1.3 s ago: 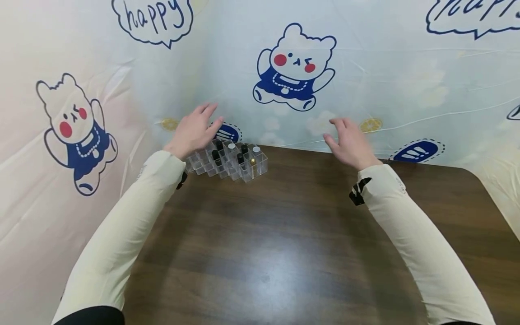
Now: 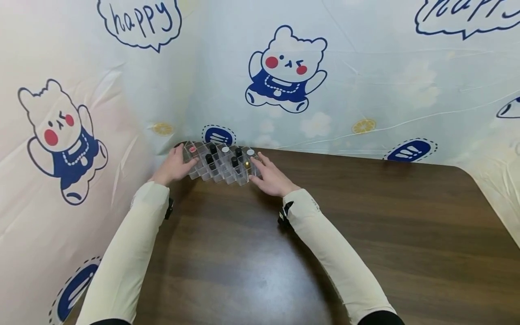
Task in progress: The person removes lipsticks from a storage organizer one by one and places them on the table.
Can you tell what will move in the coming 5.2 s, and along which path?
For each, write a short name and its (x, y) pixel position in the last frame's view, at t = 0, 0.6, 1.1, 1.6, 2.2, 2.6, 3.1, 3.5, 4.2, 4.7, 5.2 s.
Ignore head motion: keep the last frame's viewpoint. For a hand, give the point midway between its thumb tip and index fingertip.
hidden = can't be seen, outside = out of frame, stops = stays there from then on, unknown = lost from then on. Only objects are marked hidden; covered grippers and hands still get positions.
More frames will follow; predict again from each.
clear plastic lipstick organizer: (221, 163) (221, 164) (221, 164) (222, 164) (228, 168) (234, 171) (238, 173) (241, 175) (250, 178) (255, 181) (262, 182)
gray lipstick with white round end: (250, 156) (250, 156) (250, 156) (251, 157) (258, 163) (264, 167) (268, 168) (271, 169) (280, 172) (286, 174) (292, 175)
black lipstick: (238, 152) (238, 153) (238, 152) (239, 153) (245, 157) (252, 162) (255, 164) (259, 165) (268, 168) (273, 169) (280, 171)
left hand: (182, 150) (185, 152) (185, 152) (186, 152) (192, 156) (197, 158) (198, 160) (199, 161) (207, 166) (214, 167) (225, 169)
right hand: (242, 167) (242, 169) (245, 164) (249, 162) (256, 164) (262, 167) (265, 168) (268, 168) (277, 171) (282, 173) (289, 174)

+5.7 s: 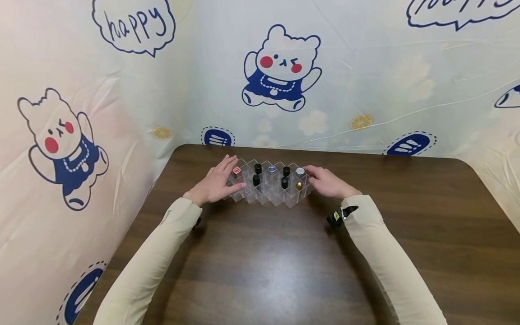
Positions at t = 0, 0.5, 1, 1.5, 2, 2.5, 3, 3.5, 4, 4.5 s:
clear plastic lipstick organizer: (269, 183) (278, 185) (285, 188) (290, 190) (292, 193) (295, 196) (297, 202) stops
gray lipstick with white round end: (299, 175) (309, 177) (317, 179) (322, 183) (325, 185) (327, 188) (331, 194) (332, 198) stops
black lipstick: (286, 171) (296, 173) (303, 175) (309, 179) (312, 181) (314, 184) (316, 191) (318, 195) stops
left hand: (233, 172) (242, 174) (249, 176) (253, 179) unknown
right hand: (297, 174) (307, 177) (315, 179) (321, 182) (324, 183) (326, 188) (329, 194) (330, 197) (331, 198) (329, 194)

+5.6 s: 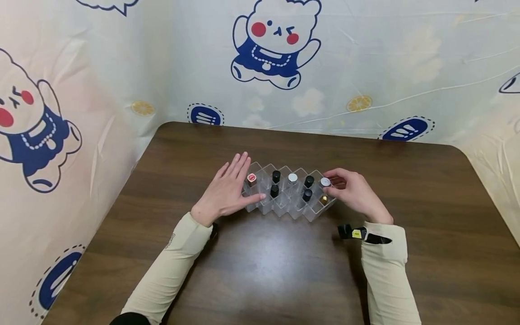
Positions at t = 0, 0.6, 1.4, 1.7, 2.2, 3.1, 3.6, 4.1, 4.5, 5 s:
right hand: (317, 184) (317, 185) (317, 185) (317, 185) (317, 183) (319, 183) (319, 180) (321, 178) (323, 176) (324, 173)

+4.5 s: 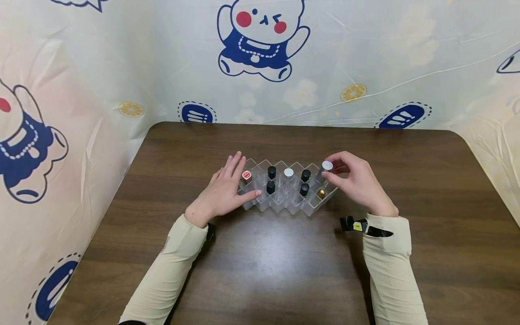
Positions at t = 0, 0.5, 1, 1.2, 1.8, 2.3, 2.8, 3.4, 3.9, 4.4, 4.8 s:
gray lipstick with white round end: (323, 172) (325, 171) (326, 170) (327, 169) (330, 168) (335, 166) (340, 165) (341, 166) (341, 169) stops
right hand: (318, 170) (319, 167) (320, 166) (321, 166) (324, 164) (329, 162) (335, 160) (337, 161) (338, 163) stops

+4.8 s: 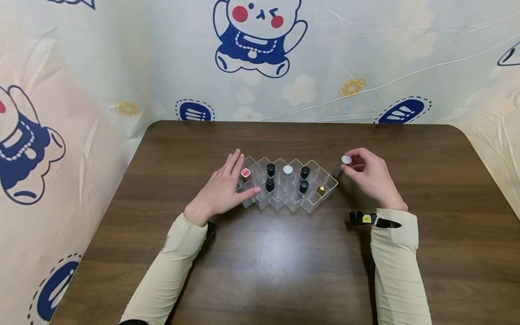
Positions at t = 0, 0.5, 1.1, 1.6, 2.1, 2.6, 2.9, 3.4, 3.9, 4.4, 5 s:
right hand: (337, 162) (337, 162) (337, 162) (338, 163) (337, 163) (337, 163) (337, 163) (340, 157) (336, 154) (319, 161) (305, 170)

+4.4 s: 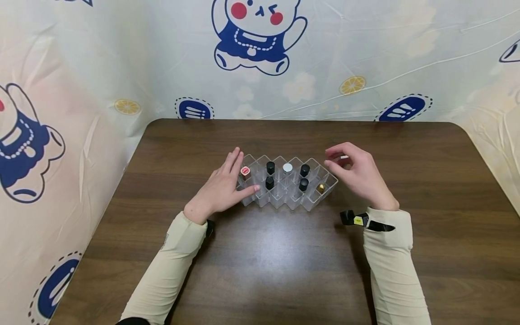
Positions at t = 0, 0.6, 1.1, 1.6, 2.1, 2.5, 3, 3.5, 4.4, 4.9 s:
right hand: (319, 159) (304, 168) (300, 170) stops

